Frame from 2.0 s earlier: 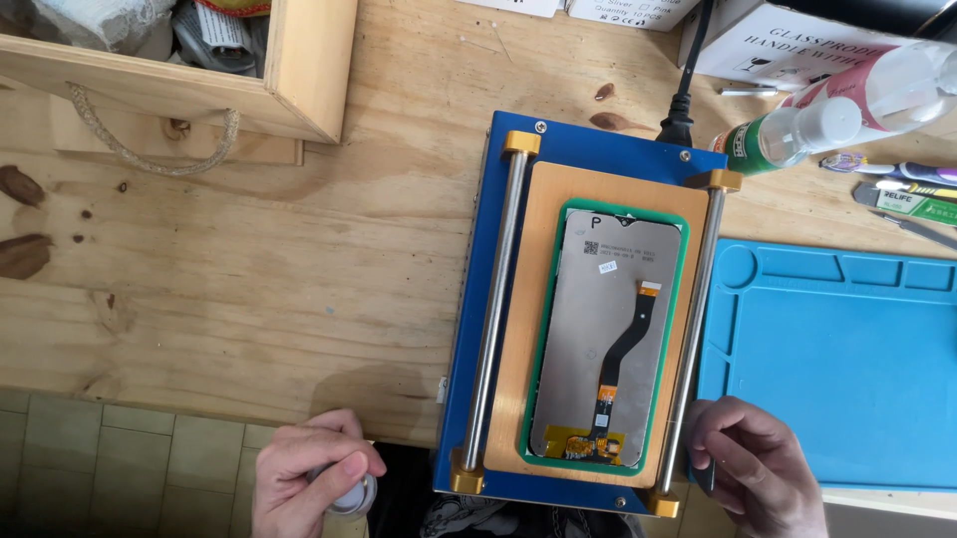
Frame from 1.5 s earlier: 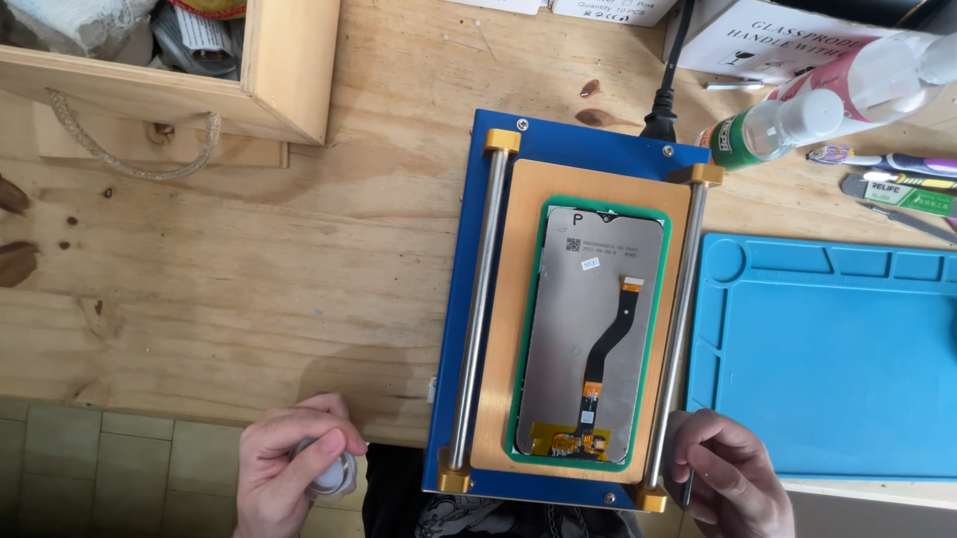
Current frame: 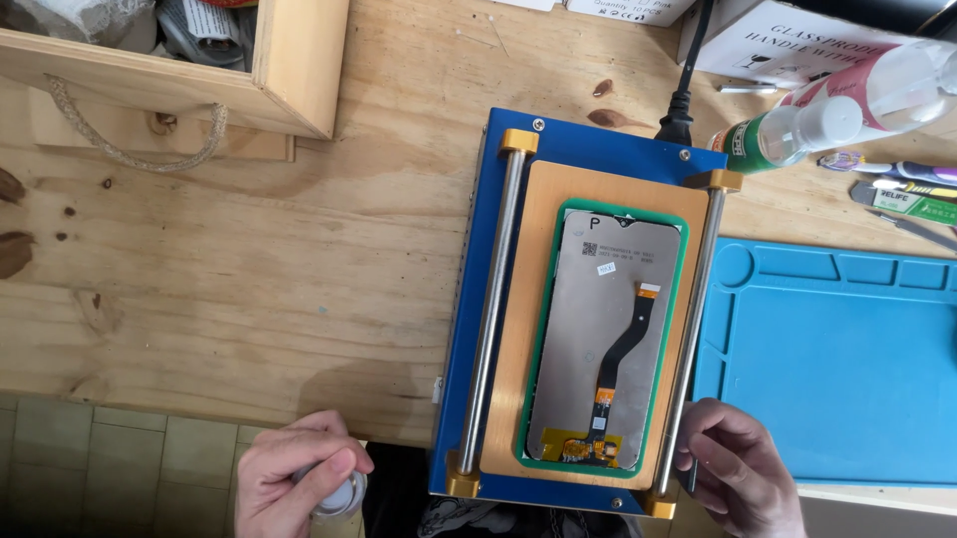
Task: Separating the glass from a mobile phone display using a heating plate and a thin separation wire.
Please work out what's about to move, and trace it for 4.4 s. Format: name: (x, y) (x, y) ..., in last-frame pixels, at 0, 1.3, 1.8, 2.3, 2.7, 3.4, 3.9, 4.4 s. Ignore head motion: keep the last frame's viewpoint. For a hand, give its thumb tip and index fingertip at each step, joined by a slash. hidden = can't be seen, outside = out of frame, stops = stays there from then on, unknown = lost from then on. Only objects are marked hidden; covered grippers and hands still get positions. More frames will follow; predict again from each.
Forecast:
small grey spool of separation wire: (335, 489) (290, 502) (282, 517) (331, 469) (377, 456) (366, 476) (322, 472) (342, 445)
thin dark metal tool (wire handle): (689, 474) (685, 473) (685, 473) (691, 487) (720, 517) (727, 494) (700, 480) (700, 509)
left hand: (351, 456)/(371, 464) (277, 469)/(324, 471) (288, 488)/(319, 497) (348, 436)/(367, 453) (402, 426)/(414, 448) (387, 440)/(406, 458) (340, 435)/(362, 456) (363, 410)/(380, 431)
right hand: (698, 434)/(690, 447) (697, 437)/(687, 447) (698, 436)/(688, 448) (695, 446)/(689, 463) (724, 469)/(713, 483) (735, 451)/(724, 470) (705, 439)/(697, 455) (701, 462)/(696, 481)

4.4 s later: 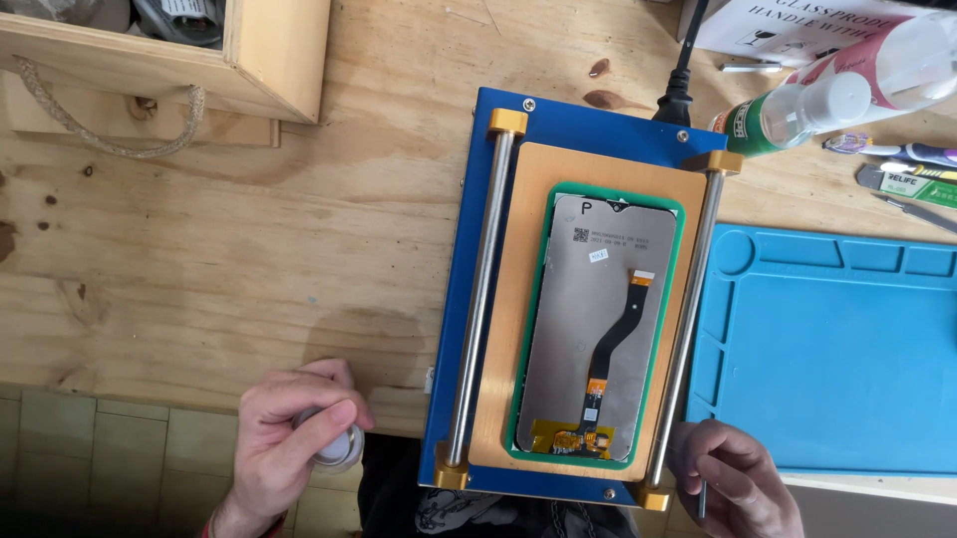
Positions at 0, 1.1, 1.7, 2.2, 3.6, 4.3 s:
small grey spool of separation wire: (332, 441) (331, 481) (284, 511) (313, 498) (321, 498) (277, 504)
thin dark metal tool (wire handle): (698, 501) (698, 470) (690, 481) (697, 494) (710, 474) (685, 480)
left hand: (352, 405)/(371, 426) (347, 445)/(370, 460) (280, 471)/(327, 484) (338, 470)/(357, 492) (344, 469)/(360, 493) (292, 473)/(311, 490)
right hand: (699, 454)/(695, 473) (703, 433)/(693, 447) (695, 440)/(687, 456) (699, 451)/(693, 468) (715, 433)/(703, 449) (679, 444)/(674, 456)

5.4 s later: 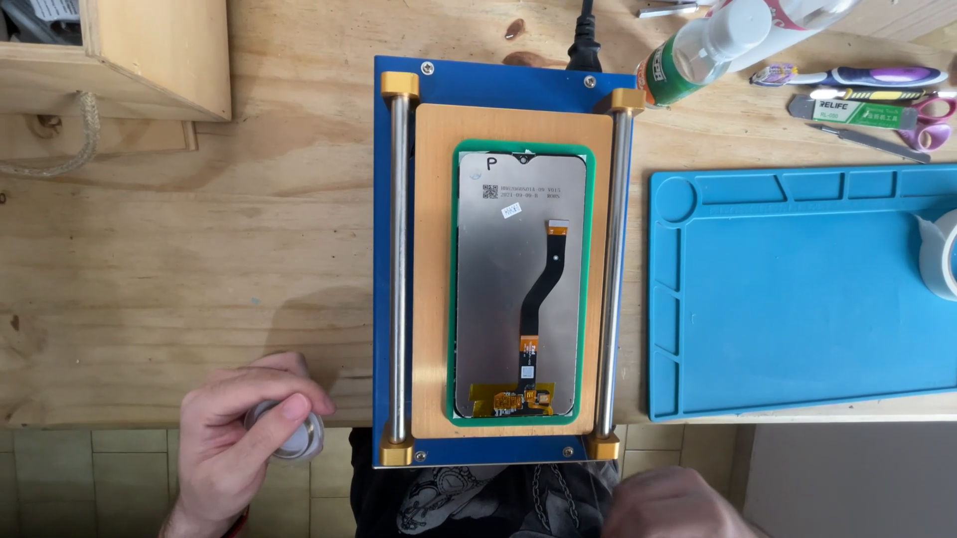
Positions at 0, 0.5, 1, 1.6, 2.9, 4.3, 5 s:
small grey spool of separation wire: (290, 432) (291, 425) (291, 402) (259, 394) (182, 404) (172, 393) (184, 408)
left hand: (303, 399)/(330, 410) (307, 396)/(332, 396) (306, 393)/(324, 392) (308, 380)/(306, 397) (223, 380)/(221, 391) (202, 360)/(204, 368) (219, 378)/(222, 385)
right hand: outside outside outside outside (536, 513)/(511, 511) (528, 503)/(504, 502) (507, 510)/(488, 518)

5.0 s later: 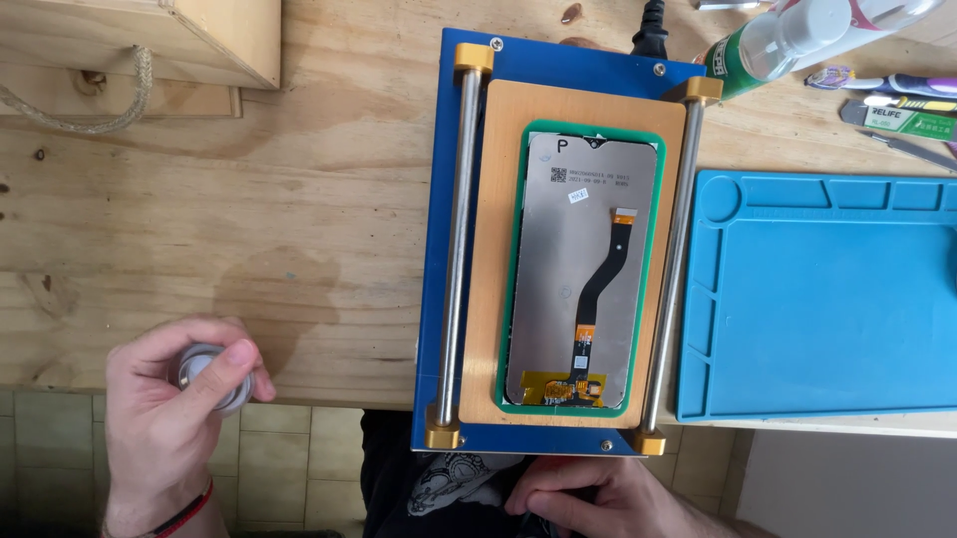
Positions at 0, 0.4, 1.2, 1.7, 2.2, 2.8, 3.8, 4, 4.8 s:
small grey spool of separation wire: (214, 377) (224, 368) (205, 362) (195, 355) (194, 348) (191, 352) (157, 296) (216, 225) (294, 133)
left hand: (249, 348)/(251, 355) (258, 338)/(260, 347) (238, 326)/(242, 337) (224, 320)/(230, 330) (228, 314)/(230, 322) (230, 317)/(231, 325) (205, 284)/(222, 287) (298, 209)/(297, 232) (361, 123)/(356, 149)
right hand: (532, 499)/(510, 506) (530, 507)/(509, 508) (532, 491)/(511, 502) (538, 486)/(514, 496) (537, 487)/(516, 499) (538, 486)/(516, 496) (812, 459)/(763, 459) (887, 303)/(838, 309) (875, 235)/(844, 238)

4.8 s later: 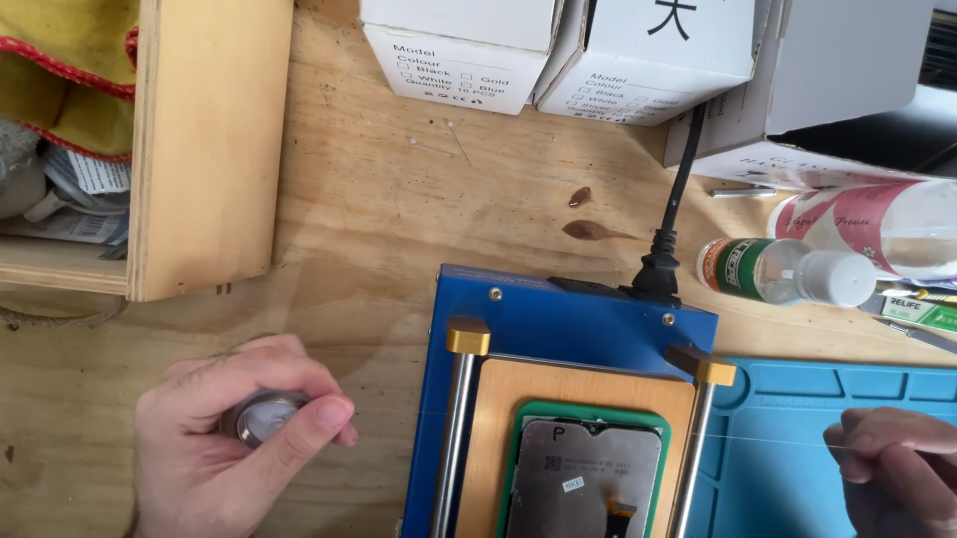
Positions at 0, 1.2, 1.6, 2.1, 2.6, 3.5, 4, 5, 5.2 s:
small grey spool of separation wire: (272, 420) (291, 426) (259, 431) (296, 415) (288, 444) (286, 425) (285, 457) (317, 462) (302, 471)
left hand: (347, 400)/(340, 416) (378, 406)/(348, 432) (344, 413)/(312, 439) (373, 395)/(348, 422) (371, 430)/(336, 452) (359, 415)/(346, 433) (361, 451)/(323, 474) (369, 430)/(364, 449) (332, 431)/(336, 446)
right hand: (893, 447)/(860, 441) (788, 446)/(803, 470) (768, 445)/(758, 458) (719, 457)/(757, 481) (727, 444)/(741, 469) (713, 466)/(745, 490) (746, 447)/(745, 460) (716, 474)/(711, 493) (714, 460)/(707, 480)

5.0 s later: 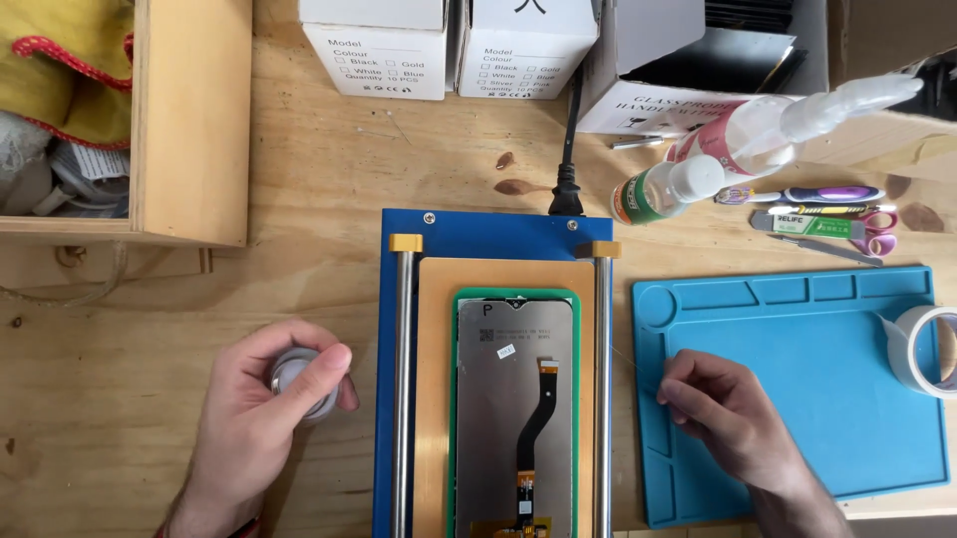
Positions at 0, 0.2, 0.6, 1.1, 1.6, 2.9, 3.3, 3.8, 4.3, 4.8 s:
small grey spool of separation wire: (302, 383) (291, 399) (264, 443) (313, 415) (284, 452) (281, 488) (255, 496) (306, 453) (260, 494) (284, 472)
left hand: (345, 352)/(343, 374) (314, 361)/(320, 380) (292, 402)/(297, 419) (353, 377)/(349, 405) (322, 414)/(325, 439) (323, 449)/(318, 490) (290, 457)/(284, 486) (346, 419)/(337, 453) (294, 456)/(287, 479) (317, 437)/(310, 462)
right hand: (666, 385)/(666, 405) (659, 367)/(657, 388) (639, 354)/(648, 377) (663, 384)/(670, 408) (655, 370)/(661, 392) (660, 394)/(662, 415) (641, 397)/(643, 417) (669, 441)/(674, 465) (677, 443)/(675, 467) (647, 452)/(652, 474)

